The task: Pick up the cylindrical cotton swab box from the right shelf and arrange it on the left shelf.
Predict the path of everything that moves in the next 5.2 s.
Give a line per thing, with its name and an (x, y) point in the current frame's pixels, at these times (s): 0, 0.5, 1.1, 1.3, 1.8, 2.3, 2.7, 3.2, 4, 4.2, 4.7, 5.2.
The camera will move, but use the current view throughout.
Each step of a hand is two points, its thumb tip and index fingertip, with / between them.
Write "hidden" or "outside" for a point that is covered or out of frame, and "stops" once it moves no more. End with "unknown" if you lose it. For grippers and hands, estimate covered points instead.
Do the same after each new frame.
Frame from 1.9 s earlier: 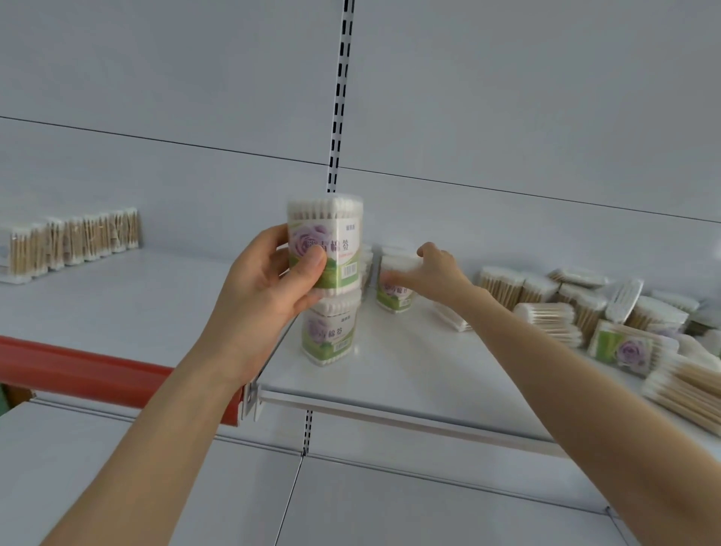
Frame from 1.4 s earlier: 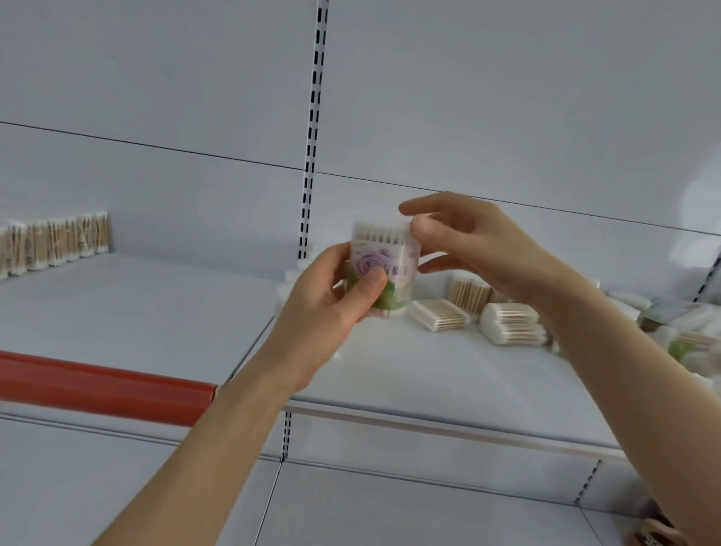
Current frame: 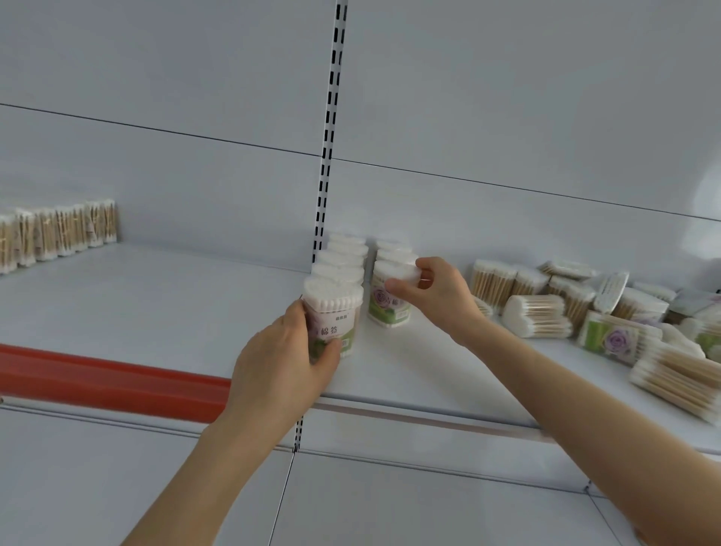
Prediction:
flat bag of cotton swabs with pink logo: (482, 307) (482, 307) (456, 319) (496, 337) outside outside outside outside outside outside outside (656, 278)
flat bag of cotton swabs with pink logo: hidden hidden hidden hidden hidden hidden outside outside (623, 322) (612, 320) (608, 298) (565, 318)
flat bag of cotton swabs with pink logo: (611, 292) (611, 292) (611, 292) (611, 292) (611, 292) (611, 292) (611, 292) (611, 292) (611, 292) (634, 299) (633, 270) (561, 283)
left hand: (333, 318)/(307, 293) (335, 331)/(291, 280) (337, 347)/(310, 313) (374, 345)/(351, 310) (495, 325)/(486, 318) (571, 324)/(549, 314) (654, 335)/(632, 329) (682, 322)/(679, 323) (565, 302)/(569, 287) (554, 300)/(560, 286) (561, 270)/(541, 263) (549, 279)/(497, 267)
right hand: (387, 280)/(413, 260) (433, 279)/(451, 264) (441, 319)/(450, 304) (476, 325)/(478, 325) (583, 282)/(572, 277) (653, 307)/(641, 286) outside outside (595, 281)/(618, 290) (626, 278)/(620, 272) (644, 263)/(652, 251) (555, 263)/(556, 251)

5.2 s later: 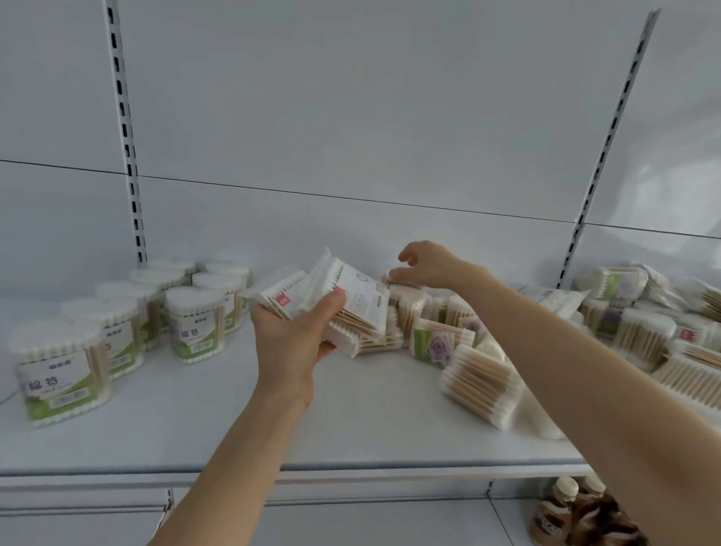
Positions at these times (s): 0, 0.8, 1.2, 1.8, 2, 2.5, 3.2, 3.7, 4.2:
flat bag of cotton swabs with pink logo: (285, 296) (166, 442) hidden hidden hidden hidden hidden hidden hidden
flat bag of cotton swabs with pink logo: (341, 335) (295, 542) hidden hidden hidden hidden hidden hidden hidden
flat bag of cotton swabs with pink logo: (354, 296) (307, 434) hidden hidden hidden hidden hidden hidden hidden
flat bag of cotton swabs with pink logo: (397, 281) (326, 335) hidden hidden hidden hidden outside outside outside
left hand: (339, 293)/(306, 283) (294, 425)/(239, 363) unknown
right hand: (391, 272)/(400, 259) (333, 351)/(332, 327) unknown

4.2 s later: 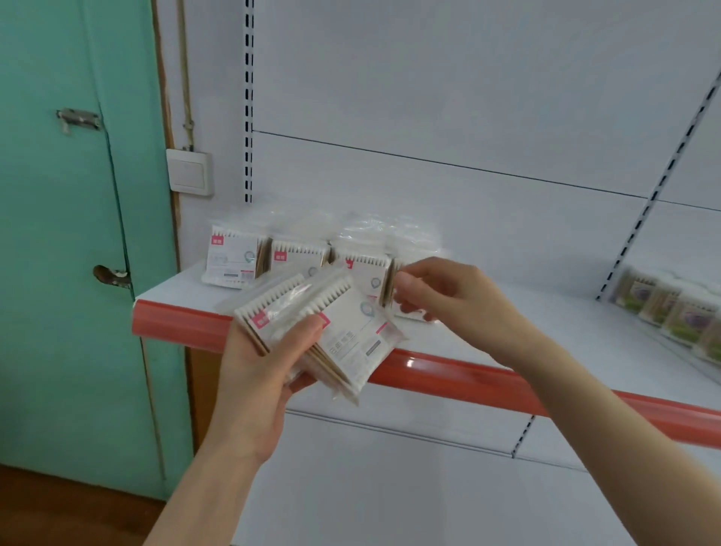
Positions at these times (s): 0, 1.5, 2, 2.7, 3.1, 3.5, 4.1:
flat bag of cotton swabs with pink logo: (272, 310) (388, 260) (392, 265) (432, 305) (430, 309) (438, 287) (456, 303)
flat bag of cotton swabs with pink logo: hidden (428, 284) (435, 291) (476, 336) (534, 321) (505, 313) (522, 254)
flat bag of cotton swabs with pink logo: (350, 332) (469, 251) stops
left hand: (334, 338)/(301, 282) (442, 289)/(364, 249) (430, 301)/(384, 259) (438, 280)/(460, 290) (456, 303)/(424, 276) (474, 299)/(442, 266) (440, 298)/(432, 282)
right hand: (393, 278)/(389, 283) (458, 264)/(476, 265) (484, 245)/(490, 244) (439, 382)/(436, 296) (539, 250)/(509, 292) (535, 261)/(509, 285) (534, 253)/(541, 239)

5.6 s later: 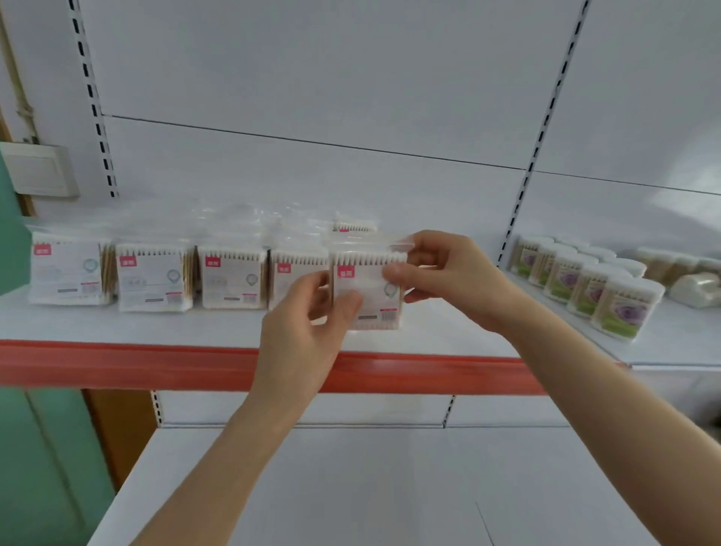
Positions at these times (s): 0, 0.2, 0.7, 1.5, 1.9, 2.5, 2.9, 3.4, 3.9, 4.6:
flat bag of cotton swabs with pink logo: (367, 287) (403, 258) (358, 249) (354, 250) (354, 250) hidden hidden hidden hidden hidden
left hand: (356, 288)/(349, 278) (351, 327)/(334, 330) (344, 330)/(332, 347) (344, 341)/(329, 354) (500, 402)/(482, 385) outside outside outside outside outside
right hand: (385, 273)/(388, 257) (420, 249)/(431, 239) (362, 239)/(378, 233) (421, 243)/(426, 242) (567, 284)/(559, 282) outside outside outside outside outside

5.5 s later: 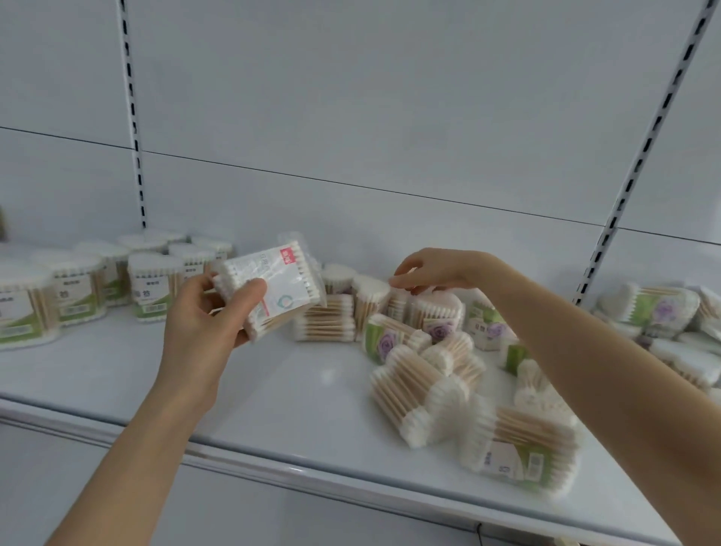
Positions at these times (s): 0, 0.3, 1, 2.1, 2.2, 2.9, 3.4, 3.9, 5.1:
flat bag of cotton swabs with pink logo: (272, 286) (258, 281) (263, 285) (662, 353) (706, 358) outside (720, 378) (700, 379) hidden
flat bag of cotton swabs with pink logo: hidden hidden hidden outside outside (710, 402) outside (681, 397) outside
left hand: (255, 278)/(242, 274) (241, 275)/(227, 268) (249, 280)/(228, 271) (593, 323)/(568, 310) (636, 327)/(602, 311) (711, 369)/(634, 345) (687, 361)/(621, 349) outside/(641, 348) outside
right hand: (387, 285)/(393, 281) (396, 290)/(379, 285) (357, 299)/(376, 290) outside outside outside outside outside/(716, 419) unknown

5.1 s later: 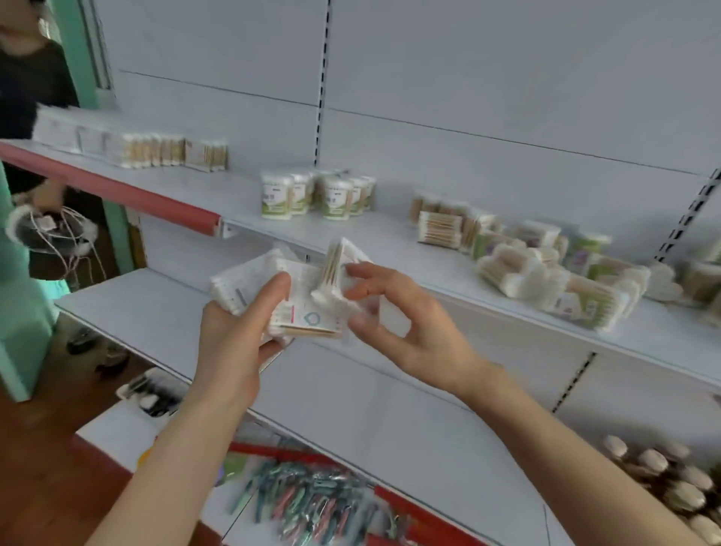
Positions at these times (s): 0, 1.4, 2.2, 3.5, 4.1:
flat bag of cotton swabs with pink logo: (250, 286) (100, 263) (102, 299) outside outside
flat bag of cotton swabs with pink logo: (305, 304) (131, 285) (143, 338) (19, 156) (38, 122)
flat bag of cotton swabs with pink logo: (344, 280) (172, 291) (180, 380) (107, 167) (194, 155)
left hand: (285, 276)/(282, 280) (125, 266)/(118, 257) (116, 307)/(123, 307) outside (3, 102)/(22, 102)
right hand: (350, 312)/(343, 291) (151, 270)/(186, 266) (158, 373)/(195, 339) (96, 157)/(101, 147) (188, 144)/(196, 138)

